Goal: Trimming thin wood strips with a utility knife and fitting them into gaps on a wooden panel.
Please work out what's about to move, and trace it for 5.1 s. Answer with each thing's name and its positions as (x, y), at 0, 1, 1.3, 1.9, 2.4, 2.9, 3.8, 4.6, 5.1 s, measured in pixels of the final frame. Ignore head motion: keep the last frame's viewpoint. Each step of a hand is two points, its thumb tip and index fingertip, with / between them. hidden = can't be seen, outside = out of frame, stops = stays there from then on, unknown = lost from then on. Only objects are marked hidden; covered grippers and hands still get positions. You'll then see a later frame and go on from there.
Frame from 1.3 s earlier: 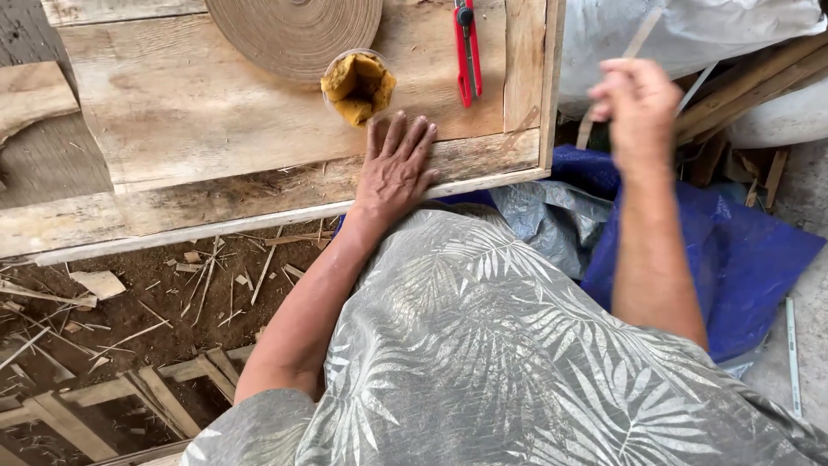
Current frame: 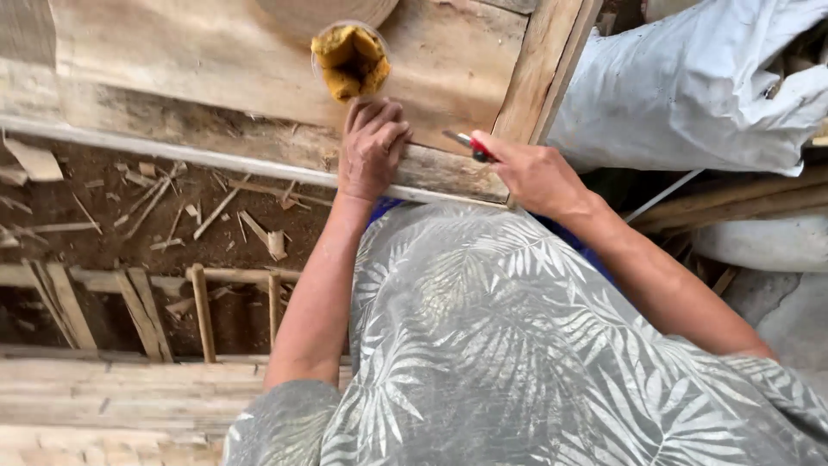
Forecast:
red utility knife: (480, 148) (474, 159) (483, 160) (505, 166) (514, 160) (528, 134) (481, 90) (498, 92) (498, 94)
left hand: (415, 129)/(409, 125) (411, 130)/(404, 127) (410, 130)/(404, 127) (411, 131)/(403, 126) (413, 133)/(412, 130) (446, 156)/(447, 141) (347, 212)/(334, 208) (221, 51)/outside (225, 56)/outside
right hand: (497, 168)/(475, 132) (521, 164)/(470, 146) (521, 176)/(478, 150) (558, 175)/(502, 153) (545, 160)/(505, 150) (530, 154)/(519, 136) (485, 120)/(498, 105) stops

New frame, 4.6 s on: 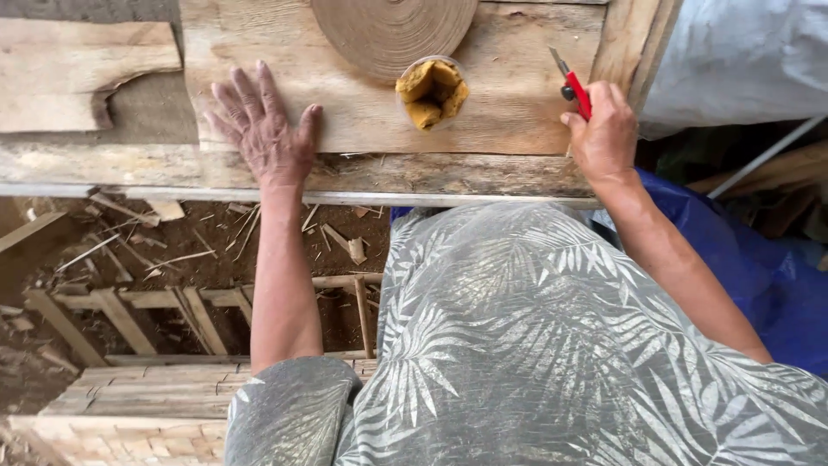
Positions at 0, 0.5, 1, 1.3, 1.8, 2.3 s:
red utility knife: (576, 89) (576, 91) (574, 97) (576, 99) (536, 147) (341, 163)
left hand: (318, 108)/(257, 64) (318, 110)/(258, 62) (327, 117)/(282, 55) (329, 136)/(288, 57) (327, 133)/(300, 59) (321, 132)/(299, 61)
right hand: (564, 117)/(584, 101) (563, 115)/(580, 102) (565, 120)/(583, 103) (567, 119)/(583, 105) (525, 155)/(525, 139) (373, 161)/(337, 149)

